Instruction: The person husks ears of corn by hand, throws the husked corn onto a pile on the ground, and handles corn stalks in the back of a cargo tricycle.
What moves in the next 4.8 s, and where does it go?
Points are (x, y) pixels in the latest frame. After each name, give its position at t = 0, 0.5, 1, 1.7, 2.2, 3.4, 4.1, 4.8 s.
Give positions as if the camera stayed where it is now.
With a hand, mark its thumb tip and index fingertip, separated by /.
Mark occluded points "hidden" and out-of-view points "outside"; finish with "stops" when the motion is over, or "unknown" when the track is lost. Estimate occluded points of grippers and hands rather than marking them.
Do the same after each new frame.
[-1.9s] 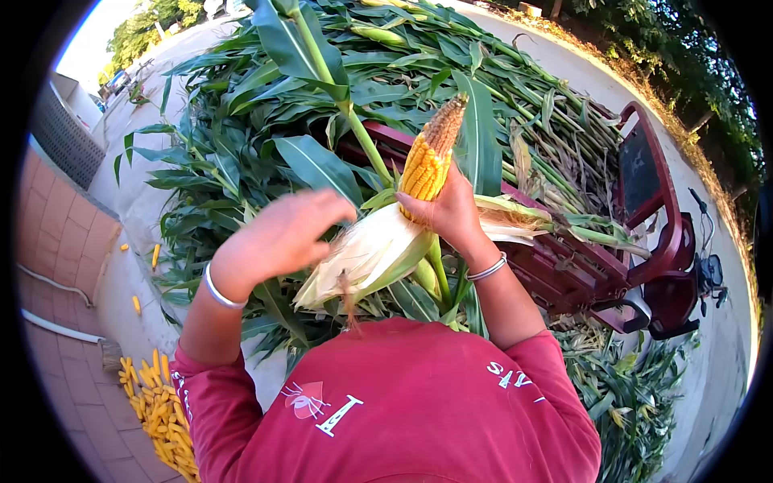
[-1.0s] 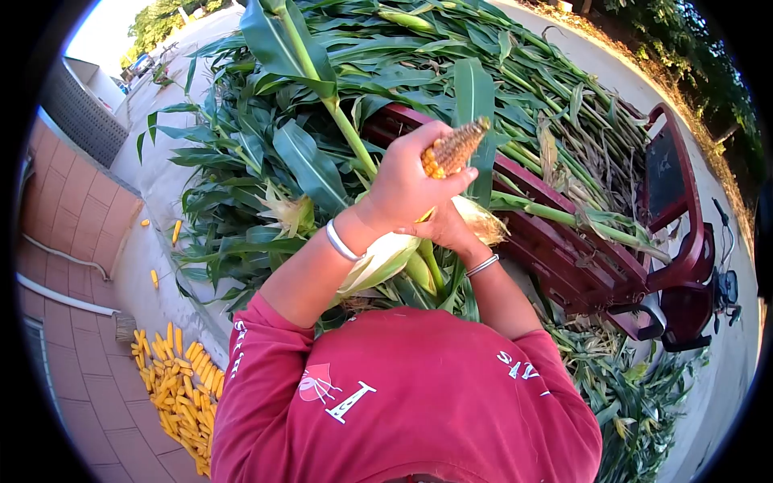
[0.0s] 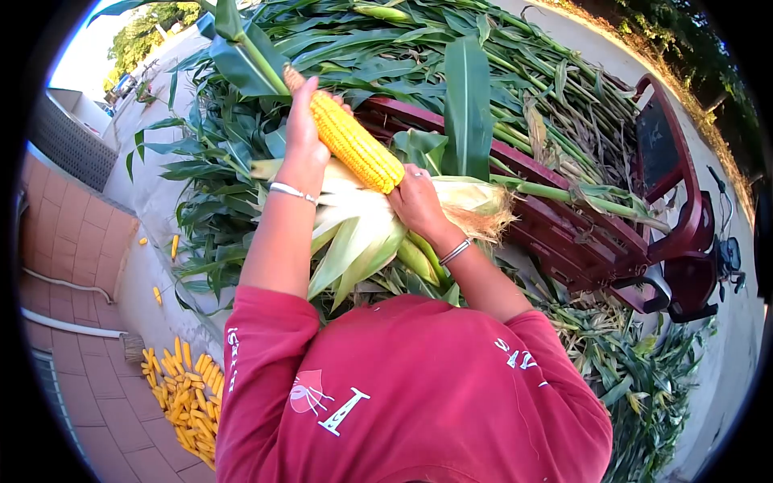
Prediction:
yellow ear of corn: (349, 138) (260, 102) (290, 249) (121, 371) hidden hidden hidden hidden
leafy corn stalk with peeled husk: (377, 215) (354, 204) (389, 244) (396, 191) (411, 150) (418, 172) (422, 166) (332, 242)
left hand: (315, 77)/(327, 94) (218, 84)/(232, 79) (260, 228)/(270, 231) (151, 386)/(157, 378) (319, 209)/(324, 205) (417, 202)/(409, 197) (427, 200)/(419, 189) (326, 255)/(329, 258)
right hand: (390, 186)/(392, 174) (382, 215)/(385, 212) (402, 287)/(401, 257) (425, 212)/(422, 208) (442, 158)/(433, 153) (457, 194)/(456, 189) (418, 195)/(416, 192) (481, 215)/(483, 205)

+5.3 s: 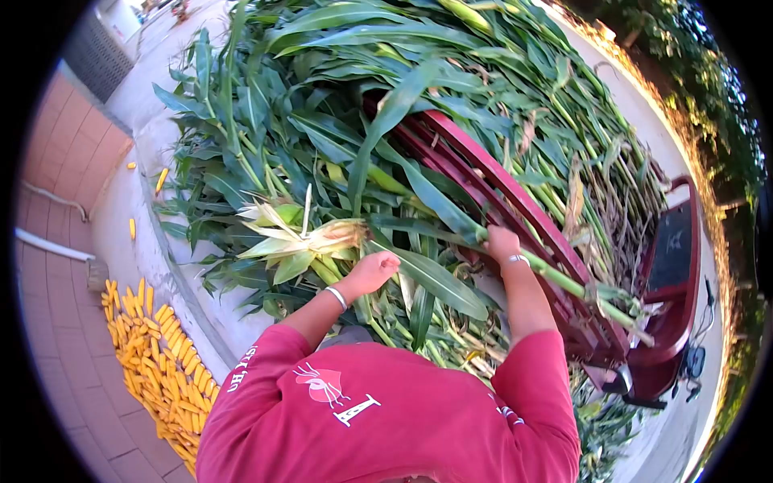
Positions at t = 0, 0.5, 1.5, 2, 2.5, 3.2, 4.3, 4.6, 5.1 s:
long leafy corn stalk: (429, 208) (369, 162) (352, 178) (398, 194) (369, 295) (397, 326) (378, 328) (386, 353) (460, 354)
ear of corn with brown tip: (380, 179) (320, 136) (279, 92) (335, 61) (359, 83) (397, 110) (410, 171) (437, 196) (554, 259)
left hand: (392, 267)/(395, 263) (276, 153)/(295, 159) (361, 146)/(339, 141) (431, 178)/(385, 150) (394, 191)/(353, 137) (324, 9)/(325, 2) (368, 93)/(369, 84) (439, 155)/(409, 126) (492, 278)/(502, 286)
right hand: (485, 244)/(493, 233) (470, 209)/(482, 200) (427, 331)/(433, 323) (270, 189)/(291, 61) (311, 26)/(314, 16) (338, 57)/(344, 9) (405, 84)/(384, 59) (450, 100)/(410, 77) (596, 155)/(558, 143)

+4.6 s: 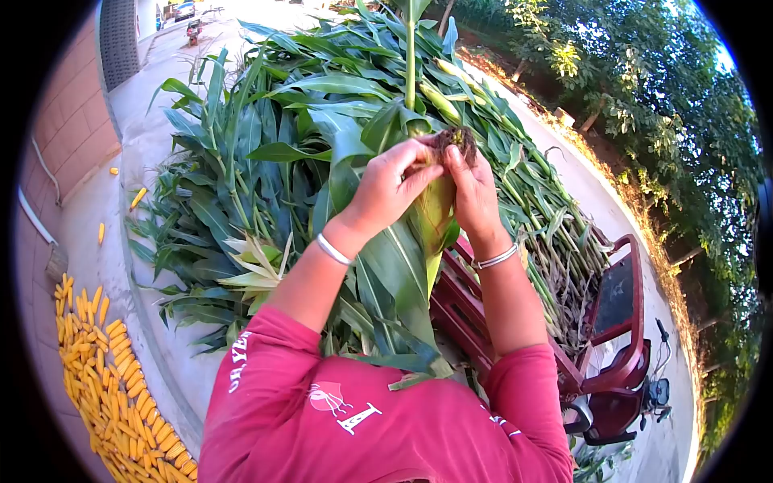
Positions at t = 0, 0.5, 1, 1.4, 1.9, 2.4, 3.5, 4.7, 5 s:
long leafy corn stalk: (423, 242) (453, 236) (477, 285) (478, 269) (476, 269) (484, 261) (496, 256) (465, 223) (453, 219)
ear of corn with brown tip: (437, 193) (493, 211) (510, 243) (522, 246) (522, 251) (536, 244) (521, 231) (505, 226) (497, 230)
left hand: (441, 173)/(427, 161) (467, 210)/(471, 222) (435, 349)/(428, 348) (470, 283)/(465, 275) (524, 243)/(518, 236) (536, 247)/(545, 228) (440, 314)/(441, 307) (508, 194)/(514, 183) (502, 197)/(508, 186)
right hand: (450, 149)/(432, 139) (505, 167)/(491, 167) (550, 185)/(541, 206) (577, 203)/(533, 199) (558, 204)/(530, 193) (581, 196)/(543, 194) (577, 184)/(547, 192) (517, 200)/(530, 178) (510, 208)/(522, 190)

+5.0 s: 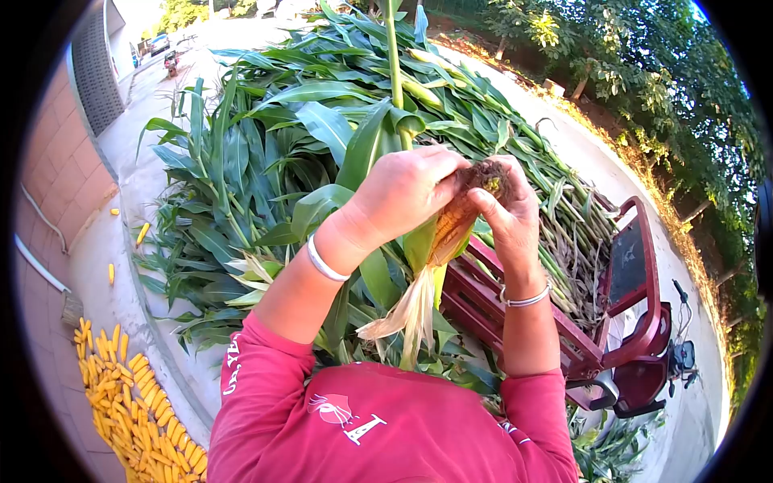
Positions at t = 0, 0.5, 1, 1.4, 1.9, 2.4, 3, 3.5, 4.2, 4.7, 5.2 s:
long leafy corn stalk: (408, 211) (415, 212) (426, 216) (425, 217) (434, 239) (428, 234) (428, 236) (418, 241) (416, 229) (384, 220) (370, 234)
ear of corn with brown tip: (459, 215) (453, 219) (472, 216) (461, 251) (507, 228) (490, 220) (507, 221) (495, 216) (476, 204) (446, 214) (432, 212)
left hand: (458, 179)/(464, 166) (413, 158)/(428, 163) (411, 156)/(422, 163) (402, 185)/(400, 210) (397, 286)/(400, 296) (419, 290)/(415, 304) (435, 294)/(433, 308) (431, 293)/(428, 309) (402, 277)/(408, 286) (493, 194)/(480, 192) (466, 157)/(451, 167)
right hand: (468, 189)/(482, 168) (463, 199)/(472, 169) (521, 174)/(482, 171) (536, 206)/(529, 215) (555, 249)/(546, 253) (509, 270)/(506, 257) (449, 285)/(477, 219) (443, 271)/(451, 246) (435, 263)/(444, 239) (410, 268)/(434, 243) (408, 279)/(427, 256)

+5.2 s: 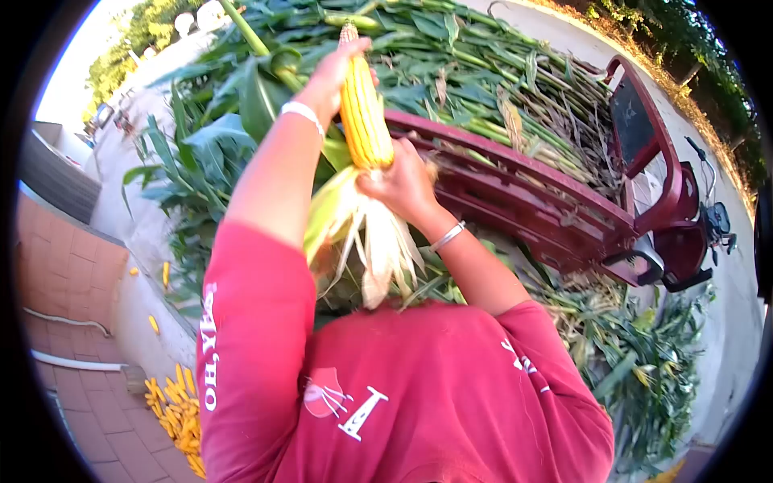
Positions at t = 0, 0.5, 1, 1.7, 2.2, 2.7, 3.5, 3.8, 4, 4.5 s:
long leafy corn stalk: (344, 163) (306, 190) (299, 213) stops
ear of corn with brown tip: (362, 106) (279, 119) (318, 216) (339, 231) (368, 211) (348, 256) hidden hidden hidden hidden
pale strip of corn husk: hidden hidden (271, 190) (261, 164) (251, 137) hidden hidden hidden hidden hidden
left hand: (372, 41)/(368, 60) (271, 72)/(279, 78) (351, 244)/(349, 217) (277, 171)/(285, 187) (275, 146)/(282, 155) (356, 244)/(366, 248) (232, 307)/(236, 305) (319, 170)/(320, 172) (379, 127)/(376, 128) (416, 99)/(408, 108)
right hand: (366, 181)/(378, 151) (322, 208)/(335, 172) (329, 189)/(317, 205) (347, 254)/(333, 214) (372, 208)/(361, 200) (354, 246)/(352, 233) (375, 189)/(373, 182) (454, 140)/(455, 136) (478, 130)/(481, 126) (472, 128)/(473, 123)

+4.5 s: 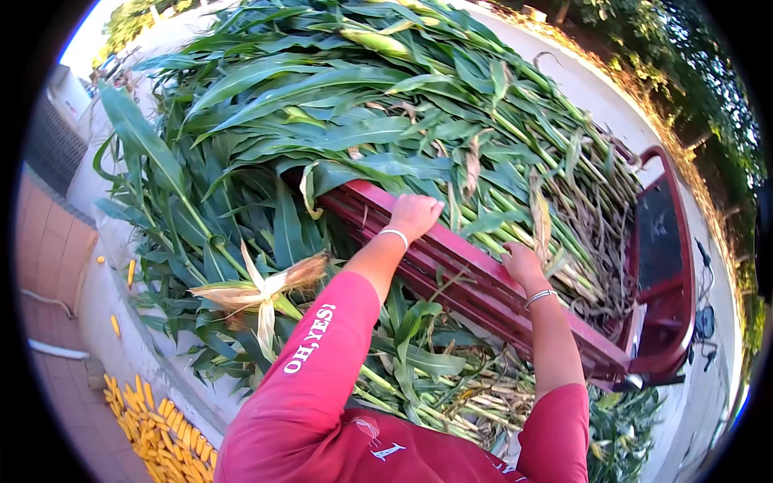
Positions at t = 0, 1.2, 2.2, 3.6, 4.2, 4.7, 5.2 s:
leafy corn stalk with unhusked ear: hidden (475, 198) (336, 203) (365, 363) (374, 392) (355, 417) (373, 446)
left hand: (444, 205)/(430, 212) (440, 204)/(433, 207) (318, 199)/(349, 189) (386, 376)/(366, 352) (265, 417)/(249, 387) (289, 360)/(279, 312) outside/(339, 468)
right hand: (503, 255)/(505, 245) (494, 214)/(499, 215) (481, 377)/(504, 371) (415, 441)/(432, 408) (387, 438)/(386, 425) (391, 445)/(379, 424) (383, 440)/(384, 412)

